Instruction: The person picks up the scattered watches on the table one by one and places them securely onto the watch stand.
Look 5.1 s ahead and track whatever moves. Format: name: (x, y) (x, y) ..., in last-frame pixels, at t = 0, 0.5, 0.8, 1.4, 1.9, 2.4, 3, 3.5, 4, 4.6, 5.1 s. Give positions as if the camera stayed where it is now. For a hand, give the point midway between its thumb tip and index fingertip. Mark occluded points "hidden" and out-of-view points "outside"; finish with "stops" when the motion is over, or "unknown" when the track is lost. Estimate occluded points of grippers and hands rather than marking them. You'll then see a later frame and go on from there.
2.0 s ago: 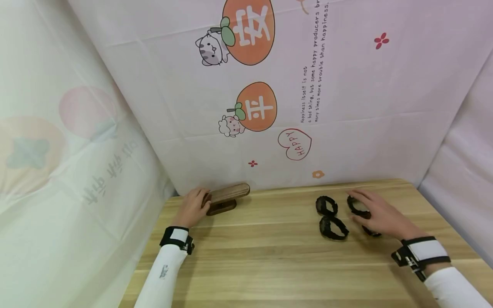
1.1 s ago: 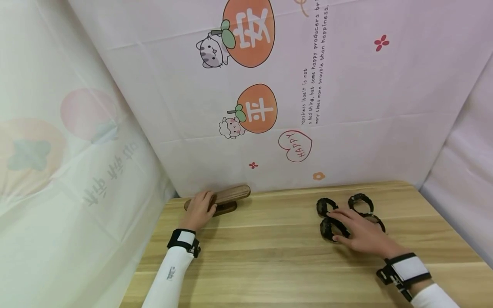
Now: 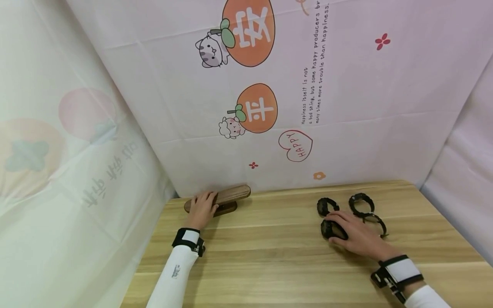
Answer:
wooden watch stand: (220, 198) (221, 198) (222, 199) (229, 203) (233, 204) (236, 205) (246, 208) (253, 212) (262, 214) (269, 215) (273, 216)
left hand: (222, 199) (222, 199) (224, 200) (232, 203) (236, 204) (239, 205) (248, 207) (256, 210) (264, 213) (272, 214) (277, 215)

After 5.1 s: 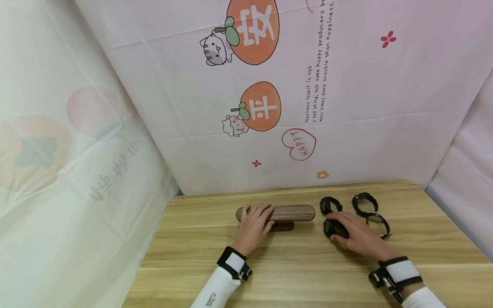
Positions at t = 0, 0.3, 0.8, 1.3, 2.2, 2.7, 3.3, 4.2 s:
left hand: (280, 214) (282, 214) (278, 212) (261, 212) (254, 215) stops

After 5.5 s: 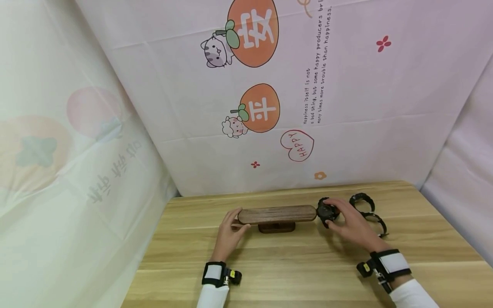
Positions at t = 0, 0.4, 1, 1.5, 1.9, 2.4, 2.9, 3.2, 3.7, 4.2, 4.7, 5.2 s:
black wristwatch: (327, 212) (325, 212) (319, 213) (316, 213) (315, 213) (314, 213) (312, 212) (311, 212) (309, 212) (307, 212) (302, 212) (296, 213)
right hand: (330, 211) (329, 210) (323, 212) (321, 211) (321, 211) (319, 210) (316, 210) (316, 210) (313, 211) (311, 211) (307, 211) (301, 212)

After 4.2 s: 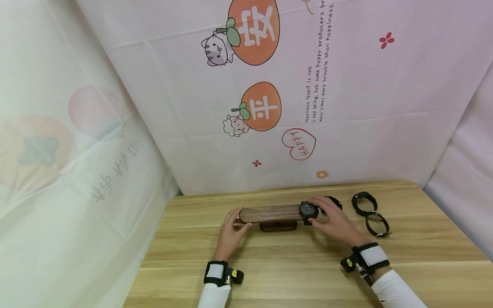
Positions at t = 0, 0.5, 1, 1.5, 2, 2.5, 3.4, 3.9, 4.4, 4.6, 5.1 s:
black wristwatch: (308, 211) (304, 212) (298, 212) (293, 212) stops
right hand: (313, 210) (308, 211) (302, 211) (298, 211) (295, 211) (294, 211) (294, 211) (301, 208) (315, 205) (321, 205) (328, 205)

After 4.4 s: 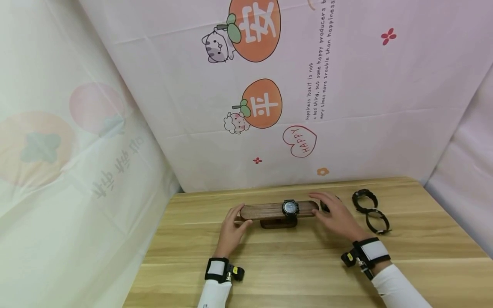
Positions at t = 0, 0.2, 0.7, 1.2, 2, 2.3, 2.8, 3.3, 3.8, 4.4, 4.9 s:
right hand: (315, 202) (322, 202) (328, 202) stops

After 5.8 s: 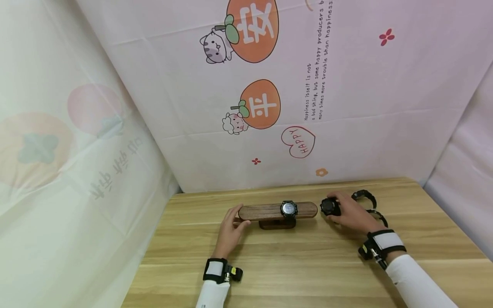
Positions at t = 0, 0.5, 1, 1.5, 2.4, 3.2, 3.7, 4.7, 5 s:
black wristwatch: (330, 207) (330, 207) (330, 208) (329, 207) (323, 209) (318, 211) (317, 211) (311, 211) (308, 210)
right hand: (333, 205) (333, 207) (333, 207) (331, 206) (325, 208) (320, 210) (318, 210) (312, 208) (309, 208)

